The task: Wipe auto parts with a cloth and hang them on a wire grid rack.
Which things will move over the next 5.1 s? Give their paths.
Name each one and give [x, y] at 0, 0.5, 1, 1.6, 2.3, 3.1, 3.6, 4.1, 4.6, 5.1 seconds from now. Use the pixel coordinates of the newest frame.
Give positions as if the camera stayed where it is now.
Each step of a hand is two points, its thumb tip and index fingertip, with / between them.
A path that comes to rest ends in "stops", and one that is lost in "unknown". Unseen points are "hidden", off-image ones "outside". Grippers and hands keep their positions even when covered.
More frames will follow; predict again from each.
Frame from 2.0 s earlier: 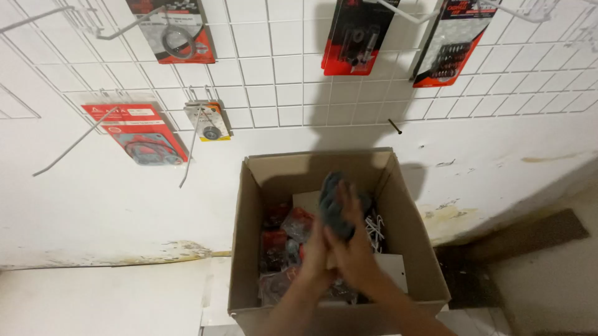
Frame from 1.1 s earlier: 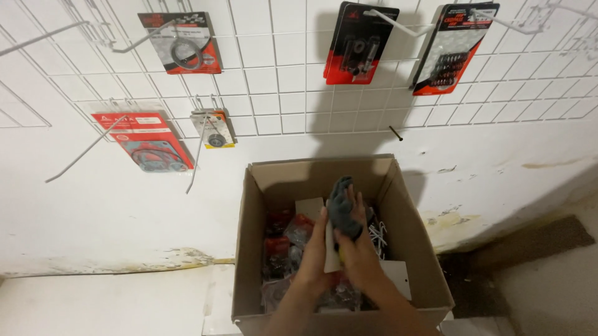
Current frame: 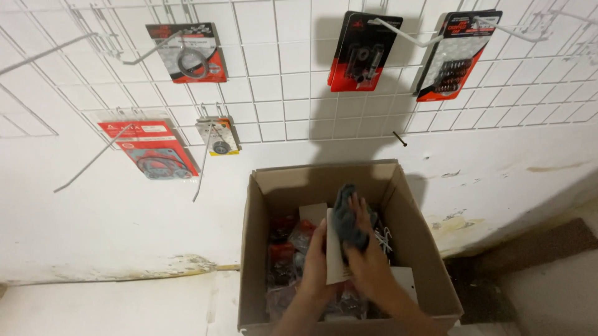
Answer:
black and red auto part blister pack: [338, 245] [324, 231] [345, 231] [339, 222] [338, 222] [337, 221] [327, 217] [329, 221] [327, 220] [333, 225]
dark gray and yellow cloth: [351, 220] [336, 250] [379, 247] [364, 237] [359, 225] [363, 224] [358, 244] [352, 269] [335, 247] [372, 234]
left hand: [322, 225]/[347, 218] [309, 220]/[336, 216] [337, 238]/[317, 196] [318, 225]/[326, 208] [341, 246]/[344, 225] [317, 223]/[322, 208] [317, 227]/[313, 209] [322, 220]/[327, 199] [313, 220]/[339, 225] [310, 213]/[336, 201]
right hand: [344, 238]/[352, 202] [333, 283]/[336, 270] [368, 245]/[372, 237] [368, 268]/[362, 245] [340, 247]/[340, 213] [349, 241]/[362, 207] [350, 259]/[354, 228] [348, 278]/[344, 270] [327, 263]/[337, 235] [367, 261]/[375, 235]

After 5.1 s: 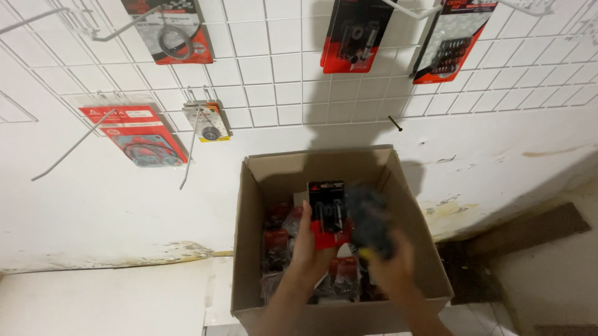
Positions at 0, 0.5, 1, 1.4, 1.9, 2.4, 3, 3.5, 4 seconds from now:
black and red auto part blister pack: [329, 215] [328, 218] [331, 218] [336, 220] [332, 232] [327, 214] [325, 210] [324, 219] [328, 221]
dark gray and yellow cloth: [368, 222] [343, 231] [357, 202] [359, 204] [349, 213] [355, 234] [361, 233] [347, 240] [327, 241]
left hand: [305, 203]/[331, 190] [309, 207]/[343, 208] [310, 207]/[338, 202] [317, 210]/[342, 206] [323, 215]/[349, 221] [300, 207]/[330, 202] [298, 210]/[323, 200] [316, 211]/[325, 189] [298, 214]/[315, 215]
right hand: [363, 250]/[371, 223] [332, 254]/[332, 222] [345, 223]/[353, 198] [348, 217]/[356, 192] [330, 242]/[332, 213] [346, 253]/[347, 221] [353, 247]/[353, 232] [353, 265]/[359, 233] [305, 283]/[307, 234]

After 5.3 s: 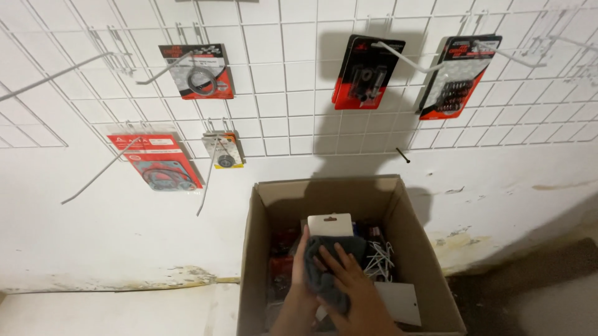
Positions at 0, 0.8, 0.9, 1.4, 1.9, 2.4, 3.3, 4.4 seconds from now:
black and red auto part blister pack: [331, 243] [335, 247] [333, 249] [336, 254] [332, 256] [334, 258] [336, 256] [337, 231]
dark gray and yellow cloth: [331, 267] [333, 263] [341, 275] [349, 263] [351, 252] [352, 245] [352, 242] [381, 264]
left hand: [302, 231]/[330, 228] [308, 230]/[331, 230] [305, 231]/[332, 228] [312, 237]/[337, 233] [316, 238]/[341, 233] [321, 237]/[346, 237] [322, 238]/[346, 235] [330, 239]/[332, 227]
right hand: [318, 296]/[313, 262] [319, 293]/[314, 261] [335, 301]/[331, 265] [348, 282]/[350, 246] [344, 264]/[351, 233] [338, 264]/[352, 223] [335, 258]/[344, 221] [389, 257]/[390, 255]

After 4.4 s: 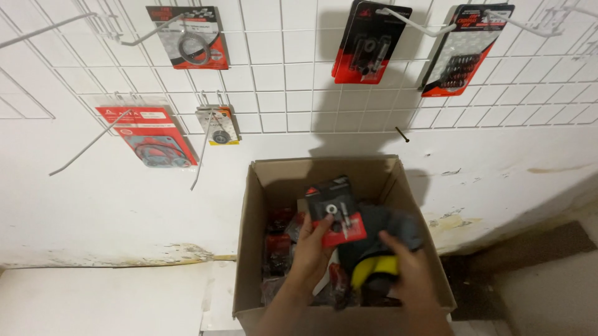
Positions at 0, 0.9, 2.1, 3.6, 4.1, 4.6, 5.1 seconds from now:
dark gray and yellow cloth: [377, 245] [357, 217] [343, 217] [357, 216] [353, 228] [370, 213] [340, 230]
left hand: [327, 220]/[329, 208] [329, 219]/[329, 217] [307, 214]/[341, 205] [324, 214]/[333, 196] [322, 212]/[335, 194] [324, 218]/[339, 201] [293, 216]/[338, 214]
right hand: [386, 238]/[387, 236] [357, 240]/[361, 202] [335, 240]/[337, 210] [348, 249]/[350, 207] [345, 248]/[347, 218] [362, 224]/[364, 196] [339, 272]/[318, 231]

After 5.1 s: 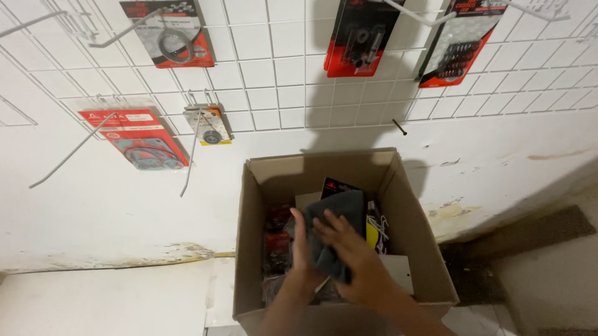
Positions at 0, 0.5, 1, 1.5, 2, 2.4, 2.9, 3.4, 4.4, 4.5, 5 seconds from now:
black and red auto part blister pack: [336, 213] [337, 215] [341, 222] [336, 219] [336, 226] [322, 207] [324, 208] [333, 213] [337, 221] [337, 220] [334, 225]
dark gray and yellow cloth: [336, 230] [339, 230] [361, 208] [353, 232] [354, 214] [333, 241] [377, 230] [349, 226] [360, 209] [350, 211] [347, 218]
left hand: [289, 217]/[335, 212] [298, 213]/[336, 213] [323, 213]/[340, 197] [318, 212]/[339, 202] [305, 208]/[346, 205] [299, 209]/[317, 199] [305, 213]/[317, 202] [317, 215]/[335, 205] [320, 220]/[341, 213] [324, 221]/[347, 212] [311, 213]/[343, 205]
right hand: [336, 272]/[314, 231] [337, 270]/[324, 234] [349, 240]/[351, 202] [346, 261]/[341, 227] [351, 237]/[352, 201] [332, 282]/[321, 251] [387, 232]/[405, 232] [337, 259]/[333, 220] [350, 226]/[355, 197] [341, 235]/[343, 200] [343, 245]/[341, 208]

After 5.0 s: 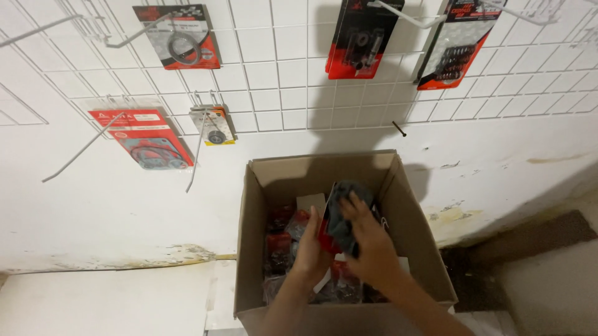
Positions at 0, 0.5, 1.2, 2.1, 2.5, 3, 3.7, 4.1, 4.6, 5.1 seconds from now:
black and red auto part blister pack: [335, 222] [325, 208] [329, 210] [323, 207] [333, 214] [335, 225] [327, 210] [325, 210] [316, 208] [329, 217]
dark gray and yellow cloth: [348, 215] [333, 243] [379, 221] [354, 240] [350, 222] [347, 206] [333, 227] [327, 226] [365, 240] [350, 205]
left hand: [313, 209]/[344, 202] [305, 210]/[329, 212] [308, 213]/[329, 208] [304, 210]/[319, 206] [314, 212]/[339, 208] [312, 214]/[347, 208] [300, 212]/[329, 207] [287, 211]/[328, 205] [297, 214]/[312, 202] [322, 222]/[321, 208]
right hand: [344, 242]/[342, 205] [327, 281]/[316, 247] [389, 222]/[393, 213] [349, 263]/[354, 227] [345, 253]/[343, 217] [338, 233]/[335, 198] [327, 265]/[320, 224] [318, 259]/[315, 219] [371, 239]/[383, 236] [342, 220]/[339, 211]

